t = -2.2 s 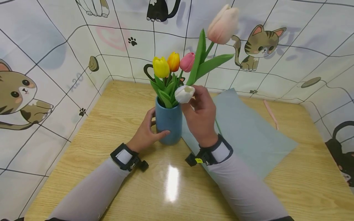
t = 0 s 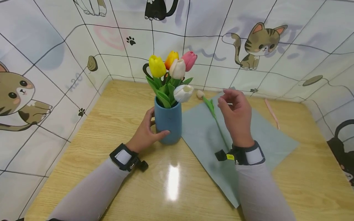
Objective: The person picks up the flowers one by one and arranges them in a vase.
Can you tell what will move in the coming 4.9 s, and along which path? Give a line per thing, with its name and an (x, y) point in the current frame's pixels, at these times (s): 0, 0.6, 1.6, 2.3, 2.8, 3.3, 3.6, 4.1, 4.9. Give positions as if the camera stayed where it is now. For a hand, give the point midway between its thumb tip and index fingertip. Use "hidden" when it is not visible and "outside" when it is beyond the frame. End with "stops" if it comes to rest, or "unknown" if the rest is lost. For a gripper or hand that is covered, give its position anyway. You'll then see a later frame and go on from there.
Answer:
pale pink tulip: (213, 114) (213, 114) (213, 115) (214, 114) (213, 114) (214, 106) (218, 100) (231, 91) (247, 88)
right hand: (224, 94) (223, 103) (218, 119) (219, 121) (218, 121) (217, 115) (219, 110) (226, 103) (235, 100)

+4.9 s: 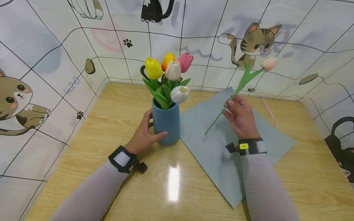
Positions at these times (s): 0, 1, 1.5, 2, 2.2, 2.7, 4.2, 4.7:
pale pink tulip: (240, 88) (246, 85) (245, 75) (244, 61) (244, 60) (238, 47) (174, 88) hidden
right hand: (232, 100) (236, 93) (233, 83) (228, 71) (227, 70) (215, 69) (177, 95) unknown

